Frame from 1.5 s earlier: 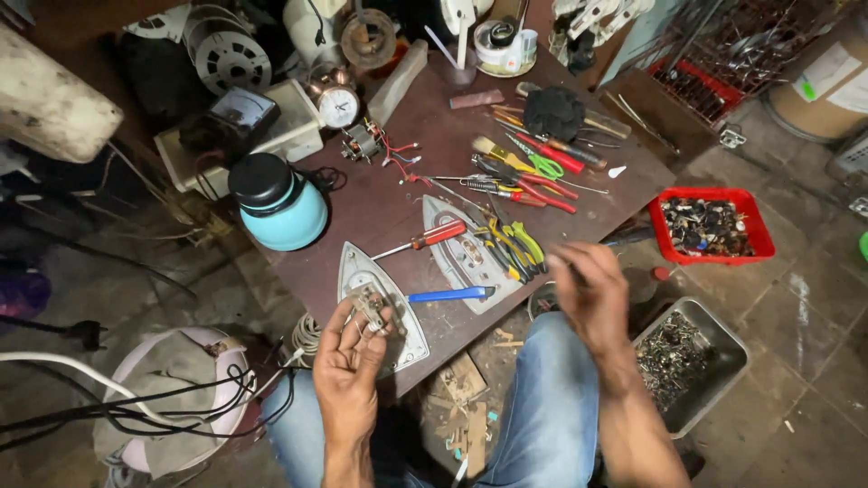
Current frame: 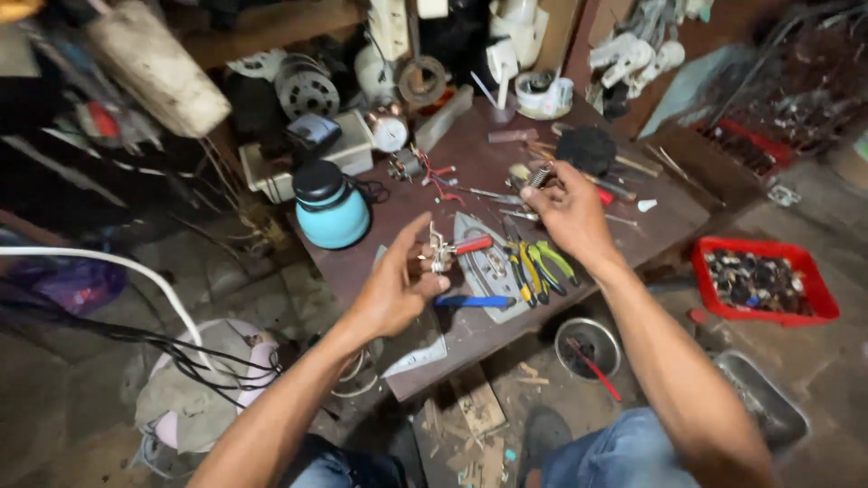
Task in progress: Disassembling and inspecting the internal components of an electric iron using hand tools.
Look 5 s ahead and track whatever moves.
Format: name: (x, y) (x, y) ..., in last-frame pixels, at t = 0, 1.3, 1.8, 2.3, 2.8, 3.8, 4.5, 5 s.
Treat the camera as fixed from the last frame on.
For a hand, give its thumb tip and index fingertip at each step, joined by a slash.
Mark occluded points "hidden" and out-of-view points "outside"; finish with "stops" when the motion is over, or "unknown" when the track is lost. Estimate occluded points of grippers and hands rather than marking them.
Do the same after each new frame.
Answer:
small metal and ceramic iron thermostat: (438, 253) (499, 324) (492, 323) (492, 327) (491, 332) (494, 315) stops
metal tool with coiled spring handle: (538, 179) (530, 323) (533, 326) (530, 331) (522, 342) (547, 325) (531, 338) (539, 329)
left hand: (445, 283)/(431, 214) (509, 368)/(507, 294) (504, 365)/(502, 295) (504, 372)/(503, 300) (501, 376)/(503, 302) (478, 340)/(499, 290) (489, 356)/(492, 291) (489, 356)/(494, 292)
right hand: (525, 191)/(529, 170) (513, 337)/(524, 312) (515, 334)/(522, 317) (508, 338)/(516, 324) (505, 348)/(514, 329) (528, 332)/(541, 314) (518, 348)/(525, 326) (519, 339)/(530, 321)

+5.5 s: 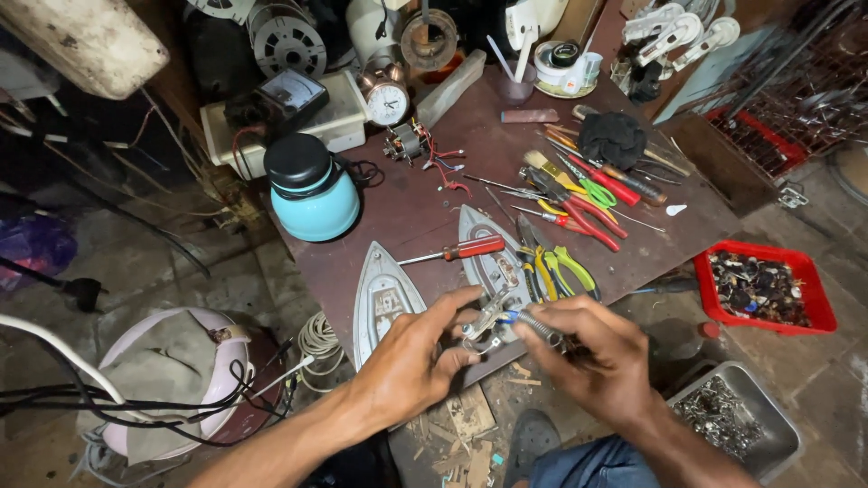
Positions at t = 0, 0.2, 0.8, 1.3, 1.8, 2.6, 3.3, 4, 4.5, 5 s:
small metal and ceramic iron thermostat: (487, 319) (483, 308) (486, 317) (482, 299) (487, 293) (496, 324) (495, 333) (496, 331) stops
metal tool with coiled spring handle: (541, 329) (562, 329) (545, 327) (567, 308) (557, 307) (554, 335) (561, 350) (545, 346) (560, 337) (559, 342)
left hand: (472, 359)/(482, 290) (470, 348)/(478, 286) (477, 346)/(488, 295) (464, 309)/(478, 289) (466, 302)/(476, 288) (487, 332)/(493, 322) (490, 347)/(494, 331) (487, 338)/(494, 332) (482, 322)/(489, 325) (483, 327)/(493, 328)
right hand: (520, 339)/(534, 321) (533, 331)/(547, 311) (528, 331)/(538, 307) (540, 318)/(553, 292) (527, 313)/(540, 291) (524, 326)/(506, 306) (519, 338)/(506, 323) (503, 332)/(516, 326) (507, 342)/(506, 309) (514, 329)/(503, 307)

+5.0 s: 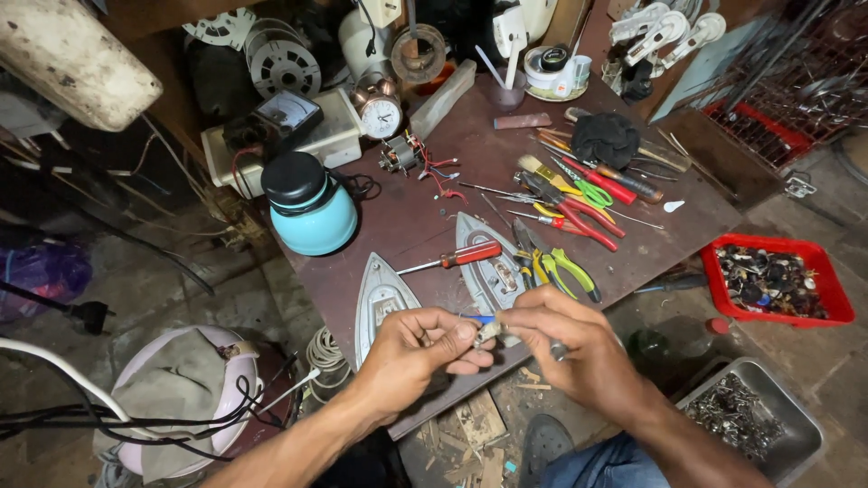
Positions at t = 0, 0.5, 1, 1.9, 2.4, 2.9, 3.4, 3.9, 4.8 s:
small metal and ceramic iron thermostat: (488, 332) (493, 338) (498, 333) (491, 306) (469, 278) (487, 293) stops
metal tool with coiled spring handle: (552, 347) (556, 355) (559, 364) (559, 319) (544, 301) (555, 319) stops
left hand: (477, 335)/(488, 336) (479, 338)/(491, 335) (481, 351)/(490, 333) (468, 337)/(471, 326) (459, 321)/(462, 274) (469, 326)/(480, 289) (471, 329)/(478, 292) (470, 329)/(475, 291) (473, 336)/(477, 296)
right hand: (507, 336)/(495, 314) (512, 345)/(498, 325) (507, 351)/(510, 333) (587, 319)/(541, 307) (540, 312)/(540, 289) (529, 327)/(530, 304) (515, 326)/(516, 311) stops

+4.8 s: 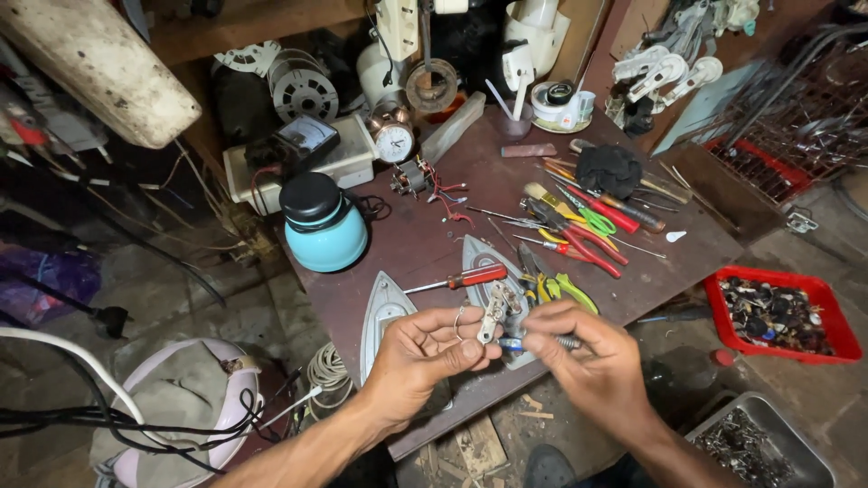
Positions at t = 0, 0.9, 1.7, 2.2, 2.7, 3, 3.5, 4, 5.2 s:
small metal and ceramic iron thermostat: (492, 314) (481, 314) (475, 313) (481, 319) (477, 321) (479, 321) (477, 323) (481, 327) (484, 337)
metal tool with coiled spring handle: (556, 342) (540, 348) (531, 352) (536, 343) (541, 341) (538, 346) (548, 344) (544, 352) (549, 354)
left hand: (479, 352)/(484, 314) (484, 358)/(468, 293) (486, 360)/(449, 274) (491, 374)/(468, 283) (486, 370)/(467, 284) (487, 373)/(470, 287) (486, 377)/(470, 284) (486, 384)/(472, 287) (488, 378)/(487, 301)
right hand: (526, 343)/(526, 331) (508, 348)/(517, 340) (505, 347)/(510, 337) (512, 343)/(510, 330) (514, 345)/(516, 335) (512, 347)/(512, 338) (520, 345)/(522, 339) (516, 356)/(517, 345) (522, 355)/(519, 347)

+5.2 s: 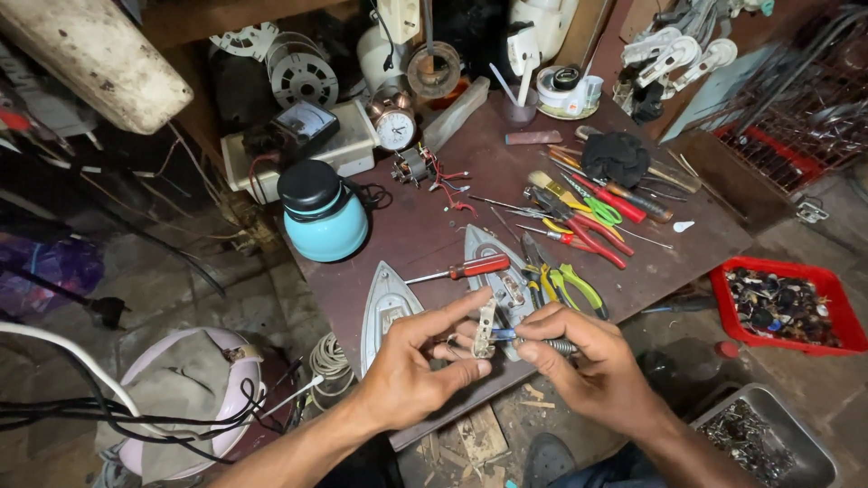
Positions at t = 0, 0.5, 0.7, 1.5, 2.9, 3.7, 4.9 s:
metal tool with coiled spring handle: (551, 347) (549, 357) (551, 361) (520, 351) (518, 353) (524, 336) (537, 341)
left hand: (488, 371)/(488, 292) (490, 373)/(489, 293) (491, 377)/(490, 297) (487, 366)/(474, 285) (482, 359)/(467, 283) (484, 374)/(467, 283) (486, 383)/(471, 288)
right hand: (524, 348)/(521, 340) (512, 362)/(514, 353) (508, 362)/(517, 358) (509, 362)/(504, 359) (511, 363)/(492, 359) (506, 345)/(502, 329) (509, 353)/(506, 343)

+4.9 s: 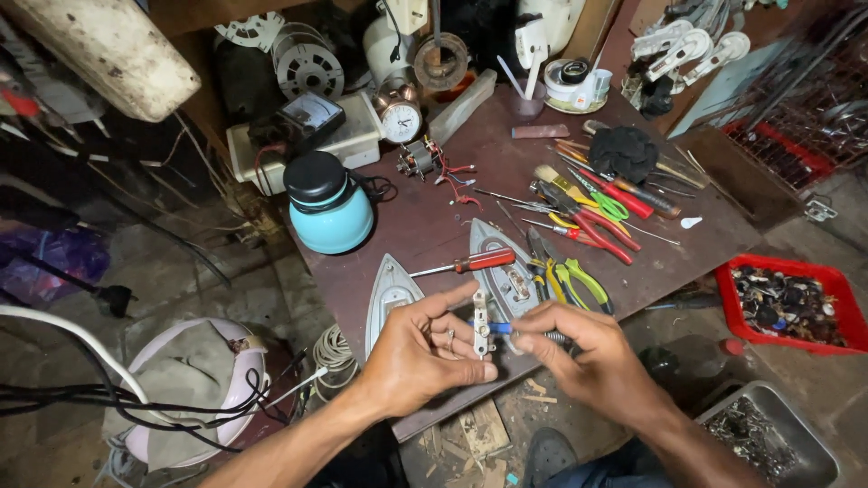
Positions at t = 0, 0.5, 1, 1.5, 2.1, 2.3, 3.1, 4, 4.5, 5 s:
small metal and ceramic iron thermostat: (481, 324) (482, 325) (485, 328) (486, 329) (447, 251) (470, 238) (490, 235) (512, 254) (512, 276) (528, 290)
metal tool with coiled spring handle: (545, 336) (544, 337) (542, 349) (543, 350) (549, 287) (561, 283) (556, 273) (563, 304) (603, 308) (601, 305)
left hand: (493, 378)/(479, 283) (496, 380)/(478, 285) (496, 382)/(479, 286) (497, 383)/(480, 288) (480, 300)/(429, 224) (500, 290)/(446, 208) (480, 248)/(467, 217) (480, 255)/(490, 258) (485, 259)/(490, 270) (502, 291)/(505, 293)
right hand: (516, 348)/(513, 338) (515, 347)/(513, 338) (513, 356)/(511, 345) (514, 354)/(516, 348) (554, 299)/(554, 277) (544, 295)/(552, 264) (523, 265)/(524, 240) (509, 297)/(548, 259) (578, 311)/(541, 287) (560, 284)/(557, 323)

